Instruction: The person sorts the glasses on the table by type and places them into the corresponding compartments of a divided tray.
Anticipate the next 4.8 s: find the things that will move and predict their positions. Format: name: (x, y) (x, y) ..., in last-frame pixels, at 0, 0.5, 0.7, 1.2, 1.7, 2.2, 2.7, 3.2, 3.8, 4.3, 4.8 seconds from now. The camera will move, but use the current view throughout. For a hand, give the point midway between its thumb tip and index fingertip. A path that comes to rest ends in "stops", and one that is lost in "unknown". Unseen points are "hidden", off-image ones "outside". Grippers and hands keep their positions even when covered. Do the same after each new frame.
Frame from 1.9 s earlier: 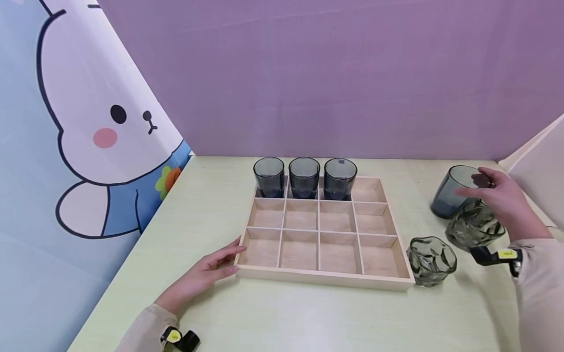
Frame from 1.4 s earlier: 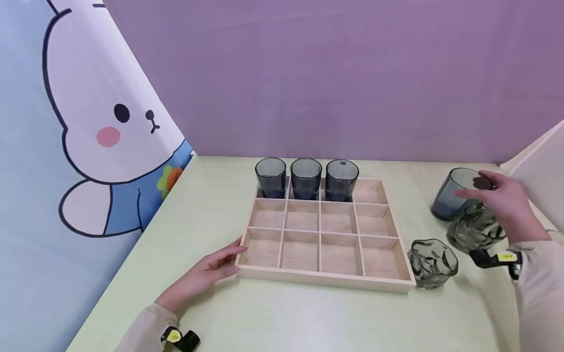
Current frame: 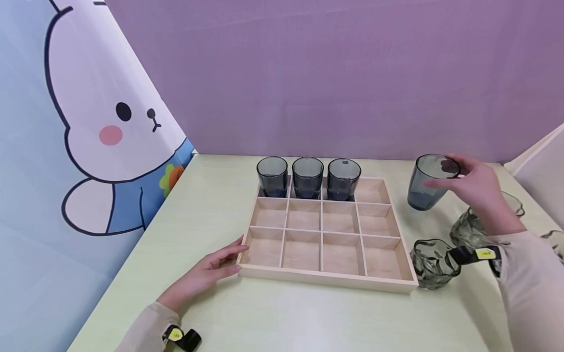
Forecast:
tall smooth blue-gray glass: (432, 182) (418, 178) (411, 176) (393, 175) (381, 178) stops
right hand: (433, 166) (418, 164) (412, 164) (393, 163) (379, 170) (378, 176) (381, 173) (387, 174) (405, 193) (416, 218) (430, 241)

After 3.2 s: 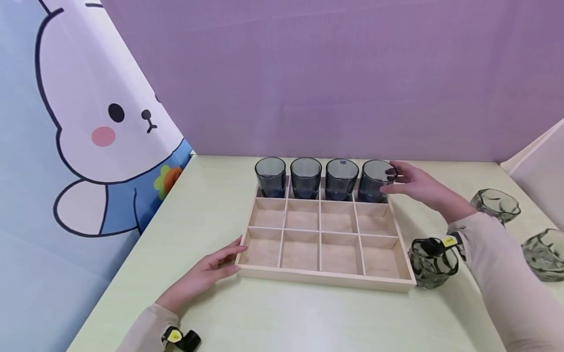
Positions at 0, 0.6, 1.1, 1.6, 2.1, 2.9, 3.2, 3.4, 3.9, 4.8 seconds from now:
short textured gray-green glass: (433, 265) (433, 265) (433, 265) (433, 265) (433, 265) (434, 263) (434, 263) (435, 252) (431, 237) (415, 217)
right hand: (385, 174) (403, 192) (414, 217) (428, 241) (435, 257) (435, 261) (437, 260) (440, 252) (435, 237) (418, 213)

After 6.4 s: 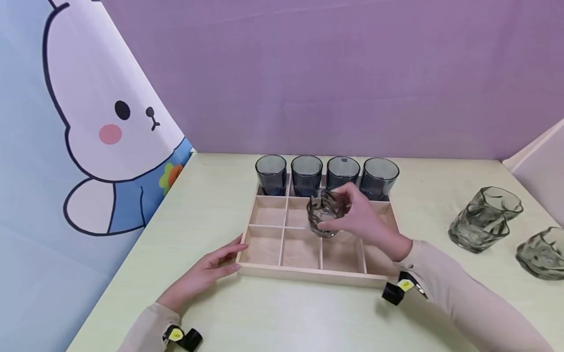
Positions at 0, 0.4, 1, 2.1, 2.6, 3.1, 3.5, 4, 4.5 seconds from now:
short textured gray-green glass: (327, 213) (301, 208) (275, 201) (267, 208) stops
right hand: (325, 211) (299, 207) (272, 199) (270, 205) (284, 205) (318, 206) (342, 211) (376, 212) (412, 212)

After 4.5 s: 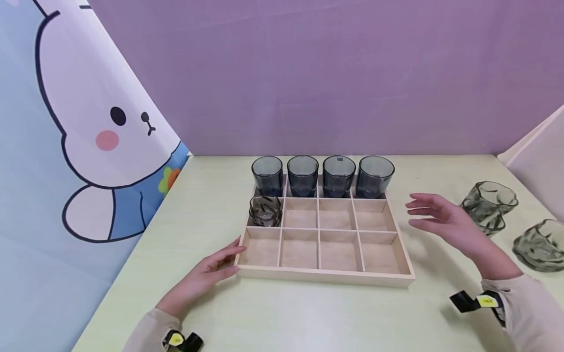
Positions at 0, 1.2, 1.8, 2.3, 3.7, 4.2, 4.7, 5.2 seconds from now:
short textured gray-green glass: (480, 220) (473, 224) (458, 223) (442, 223) (419, 205) (386, 208) (358, 210) (331, 213)
right hand: (409, 210) (484, 204) (458, 214) (442, 216) (414, 195) (380, 199) (351, 204) (325, 209)

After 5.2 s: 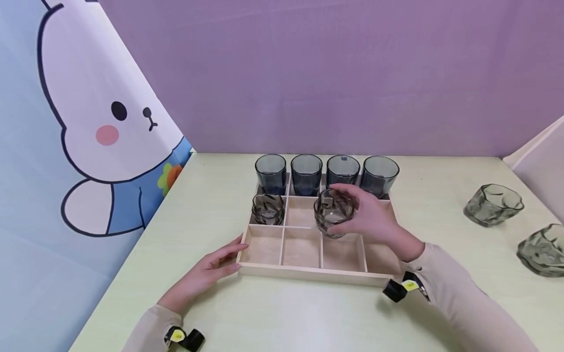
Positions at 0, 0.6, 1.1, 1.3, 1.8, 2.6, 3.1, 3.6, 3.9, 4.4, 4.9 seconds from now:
short textured gray-green glass: (335, 212) (312, 209) (306, 203) (304, 202) (303, 209) stops
right hand: (328, 209) (306, 205) (299, 197) (297, 197) (297, 207) (308, 206) (336, 204) (365, 206) (389, 205) (434, 209) (476, 213)

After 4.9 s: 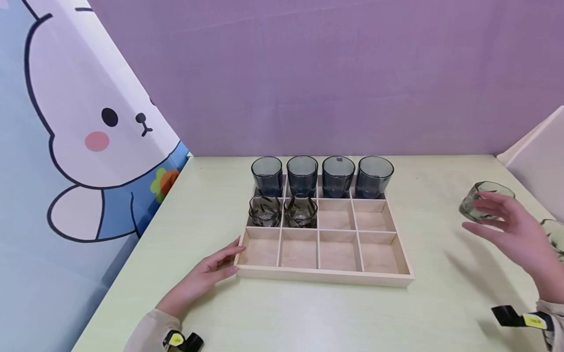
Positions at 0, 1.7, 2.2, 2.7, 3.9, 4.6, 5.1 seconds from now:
short textured gray-green glass: (553, 237) hidden hidden (495, 237) (425, 217) (408, 213) (381, 212)

